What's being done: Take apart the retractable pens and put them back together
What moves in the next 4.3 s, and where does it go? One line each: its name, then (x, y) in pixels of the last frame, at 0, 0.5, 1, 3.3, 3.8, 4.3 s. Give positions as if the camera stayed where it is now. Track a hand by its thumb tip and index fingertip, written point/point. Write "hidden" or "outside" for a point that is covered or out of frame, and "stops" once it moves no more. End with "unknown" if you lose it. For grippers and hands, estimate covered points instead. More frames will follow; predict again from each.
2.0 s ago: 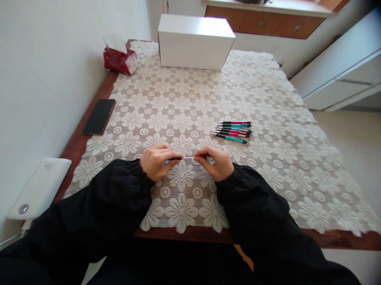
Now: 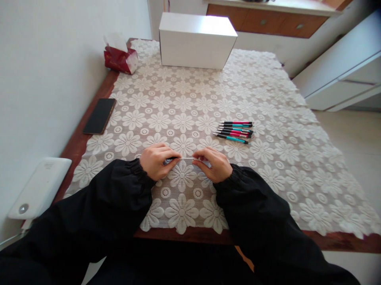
black pen grip with ink refill: (174, 158) (174, 159) (174, 159) (170, 156) (179, 156) (188, 157)
right hand: (193, 160)/(193, 159) (194, 160)/(193, 160) (192, 161)/(192, 161) (207, 157)/(201, 156) (208, 157)/(203, 154) (201, 161)/(197, 160)

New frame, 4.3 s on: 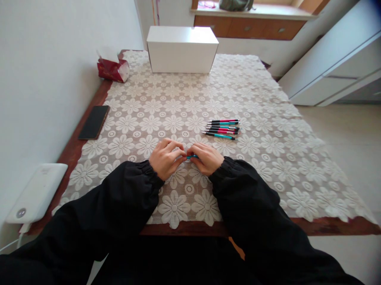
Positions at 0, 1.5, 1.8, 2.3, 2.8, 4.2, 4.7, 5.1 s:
black pen grip with ink refill: (180, 156) (166, 155) (166, 155) (167, 157) (170, 161) (168, 160) (173, 155) (173, 154)
teal retractable pen barrel: (194, 157) (190, 153) (191, 154) (190, 155) (182, 161) (181, 161) (183, 155) (184, 155)
left hand: (186, 158)/(185, 156) (167, 155)/(169, 154) (167, 155)/(169, 154) (169, 157)/(172, 156) (174, 163)/(174, 160) (172, 162)/(172, 159) (169, 154)/(168, 153) (168, 154)/(167, 155)
right hand: (191, 158)/(188, 157) (189, 155)/(182, 149) (190, 156)/(184, 151) (187, 157)/(182, 154) (179, 164)/(176, 161) (180, 161)/(183, 161) (184, 157)/(185, 157) (185, 155)/(185, 158)

